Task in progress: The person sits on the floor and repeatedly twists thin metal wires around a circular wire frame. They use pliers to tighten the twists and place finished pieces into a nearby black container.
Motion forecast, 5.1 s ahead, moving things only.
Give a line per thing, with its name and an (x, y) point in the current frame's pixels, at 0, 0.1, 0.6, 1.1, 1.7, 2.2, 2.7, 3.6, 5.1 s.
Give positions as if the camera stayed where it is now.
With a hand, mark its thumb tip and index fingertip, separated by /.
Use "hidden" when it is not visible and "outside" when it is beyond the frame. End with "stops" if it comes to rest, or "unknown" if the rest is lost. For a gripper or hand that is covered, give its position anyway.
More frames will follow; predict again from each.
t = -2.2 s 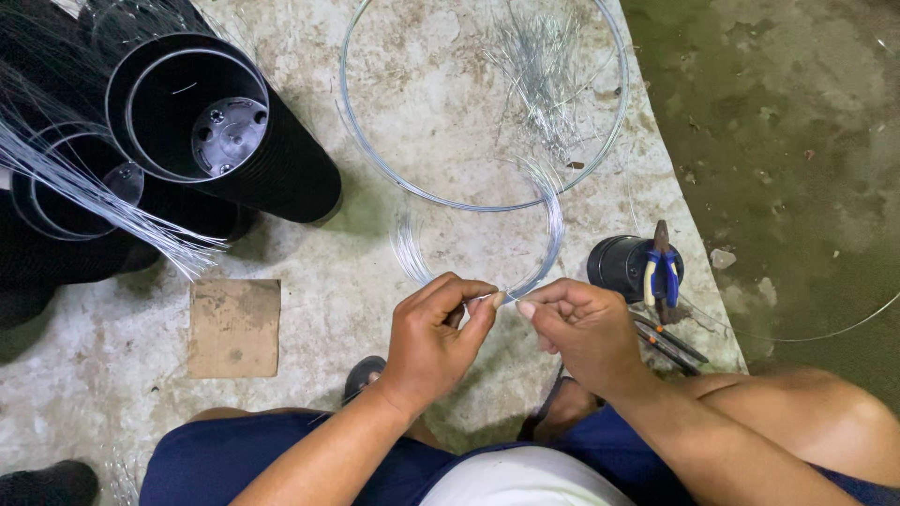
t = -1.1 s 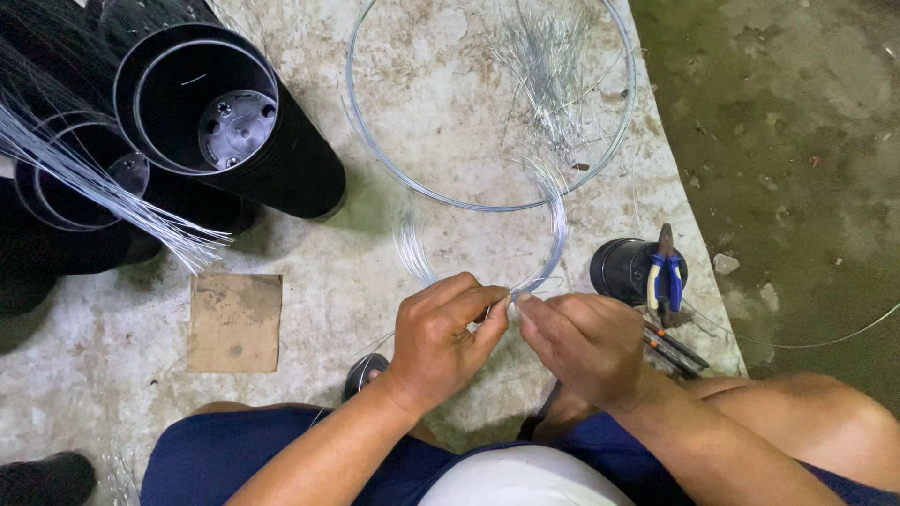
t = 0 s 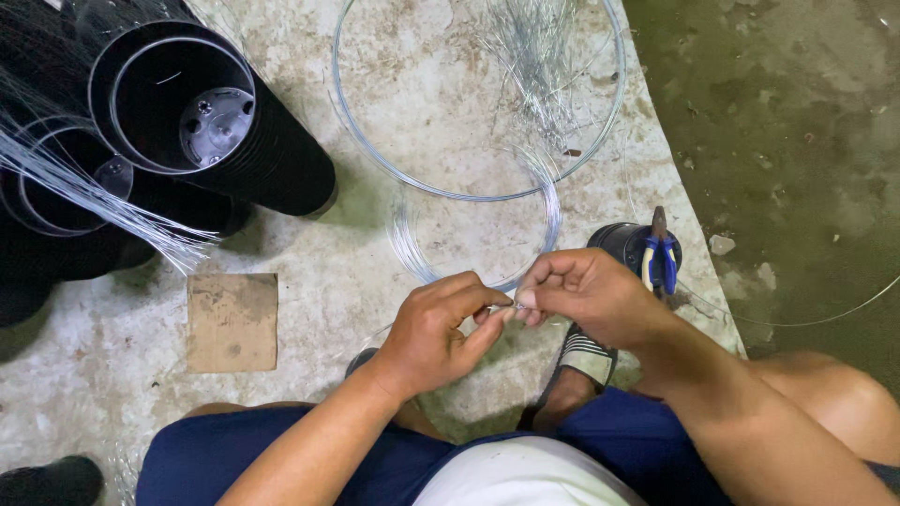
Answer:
bunch of thin twisted silver wires: (501, 308) (501, 309) (501, 316) (499, 307) (505, 323) (497, 313) (496, 314) (510, 330) (506, 323)
left hand: (503, 320)/(502, 309) (502, 320)/(503, 311) (499, 338)/(507, 321) (495, 318)/(496, 309) (502, 342)/(510, 324) (506, 319)/(505, 323) (509, 324)/(508, 331) (511, 348)/(504, 340) (493, 350)/(501, 337)
right hand: (529, 300)/(523, 301) (530, 303)/(525, 304) (525, 308)/(523, 317) (521, 328)/(518, 296) (535, 336)/(537, 326) (524, 336)/(526, 307) (530, 338)/(524, 315) (529, 331)/(536, 345) (525, 321)/(536, 337)

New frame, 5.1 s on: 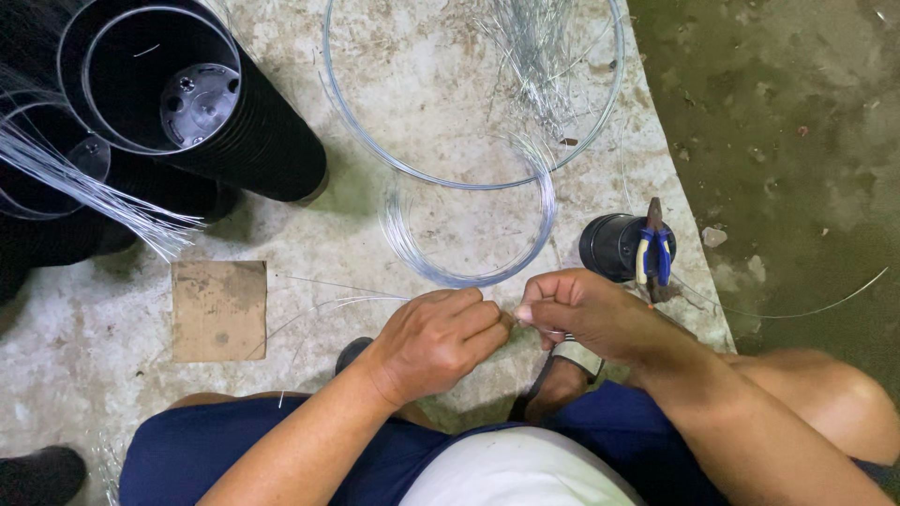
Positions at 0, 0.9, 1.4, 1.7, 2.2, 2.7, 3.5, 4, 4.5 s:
bunch of thin twisted silver wires: (503, 316) (505, 311) (501, 281) (490, 256) (503, 270) (513, 271) (535, 235) (527, 238) (524, 231)
pliers with blue and cream handles: (652, 246) (652, 246) (652, 246) (652, 246) (652, 246) (652, 246) (653, 237) (653, 233) (653, 223)
left hand: (490, 344)/(499, 331) (499, 334)/(489, 328) (480, 287)/(483, 269) (507, 298)/(500, 247) (497, 290)/(493, 274) (500, 290)/(493, 291) (489, 275)/(499, 273) (483, 270)/(496, 276) (477, 273)/(483, 269)
right hand: (522, 314)/(532, 331) (520, 316)/(522, 324) (529, 290)/(534, 285) (511, 271)/(510, 271) (503, 279)/(497, 280) (518, 272)/(510, 276) (603, 223)/(624, 205) (633, 266)/(676, 239) (643, 235)/(680, 233)

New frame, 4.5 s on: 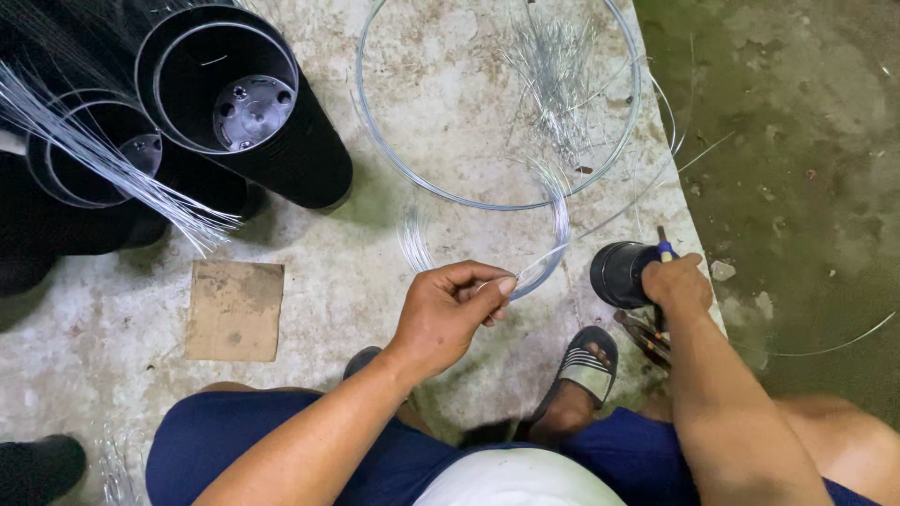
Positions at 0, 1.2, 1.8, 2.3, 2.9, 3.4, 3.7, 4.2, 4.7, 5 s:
bunch of thin twisted silver wires: (554, 250) (510, 222) (514, 220) (514, 220) (512, 222) (510, 221) (517, 237) (514, 225) stops
pliers with blue and cream handles: (665, 252) (521, 293) (526, 294) (528, 297) (528, 294) (514, 290) (520, 290) (516, 295) stops
left hand: (508, 287)/(512, 284) (473, 264)/(471, 258) (474, 272)/(474, 265) (463, 257)/(480, 286) (484, 284)/(470, 280) (473, 273)/(463, 260) (471, 271)/(465, 257) (465, 278)/(464, 251) (472, 273)/(469, 264) (472, 270)/(470, 264)
right hand: (654, 263)/(691, 264) (525, 323)/(524, 306) (529, 320)/(539, 320) (529, 320)/(536, 317) (532, 317)/(538, 314) (520, 318)/(522, 294) (520, 322)/(519, 317) (517, 327)/(522, 319) (520, 329)/(522, 311) (518, 329)/(520, 308)

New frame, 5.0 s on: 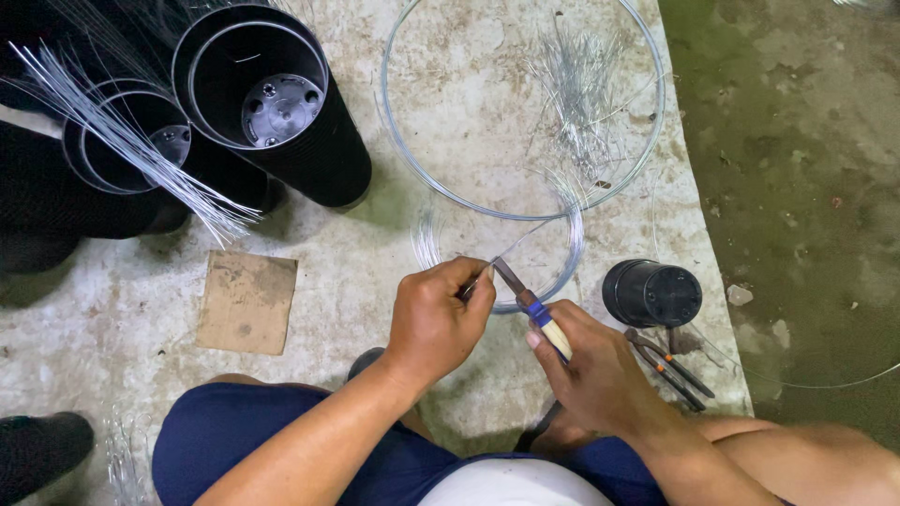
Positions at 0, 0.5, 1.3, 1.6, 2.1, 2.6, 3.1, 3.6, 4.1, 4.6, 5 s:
bunch of thin twisted silver wires: (534, 231) (535, 224) (532, 228) (533, 226) (532, 223) (531, 222) (530, 222) (512, 212) (525, 216) stops

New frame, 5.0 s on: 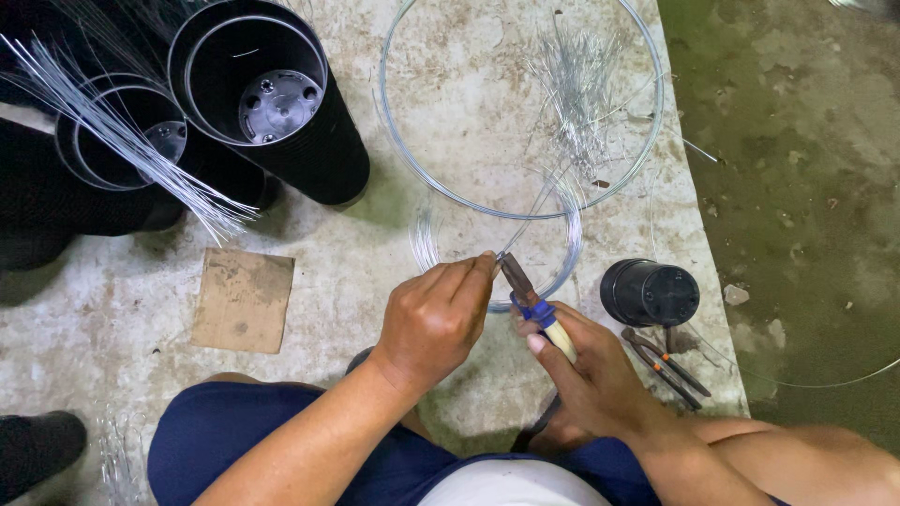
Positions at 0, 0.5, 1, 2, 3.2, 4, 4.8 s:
bunch of thin twisted silver wires: (532, 218) (535, 218) (535, 220) (539, 223) (544, 238) (535, 231) (541, 238)
left hand: (483, 277)/(488, 253) (482, 280)/(491, 254) (488, 278)/(492, 261) (491, 279)/(495, 261) (484, 260)/(504, 284) (497, 277)/(504, 279) (497, 279)/(510, 289)
right hand: (534, 342)/(524, 326) (533, 340)/(526, 324) (534, 337)/(527, 324) (535, 339)/(531, 321) (528, 330)/(524, 302) (538, 335)/(532, 315) (542, 336)/(540, 309)

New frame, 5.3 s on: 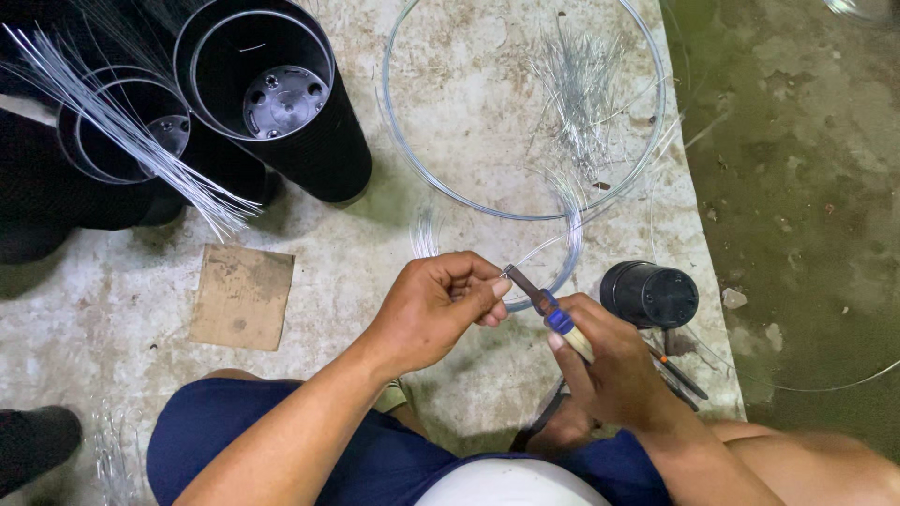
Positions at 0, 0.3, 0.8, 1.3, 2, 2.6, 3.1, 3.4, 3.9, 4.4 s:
bunch of thin twisted silver wires: (546, 245) (545, 243) (547, 226) (555, 235) (551, 234) (540, 209) stops
pliers with blue and cream handles: (555, 318) (556, 309) (657, 237) (679, 287) (623, 235) (542, 306) stops
left hand: (503, 286)/(505, 295) (501, 283)/(500, 279) (507, 283)/(513, 281) (508, 288)/(510, 274) (492, 282)/(501, 254) (476, 284)/(491, 239) (474, 290)/(490, 237) (482, 279)/(491, 242) (492, 273)/(494, 255) (493, 271)/(494, 263)
right hand: (552, 338)/(554, 323) (558, 337)/(559, 326) (645, 250)/(661, 256) (657, 300)/(685, 301) (617, 254)/(627, 261) (528, 328)/(524, 311) (530, 323)/(533, 315) stops

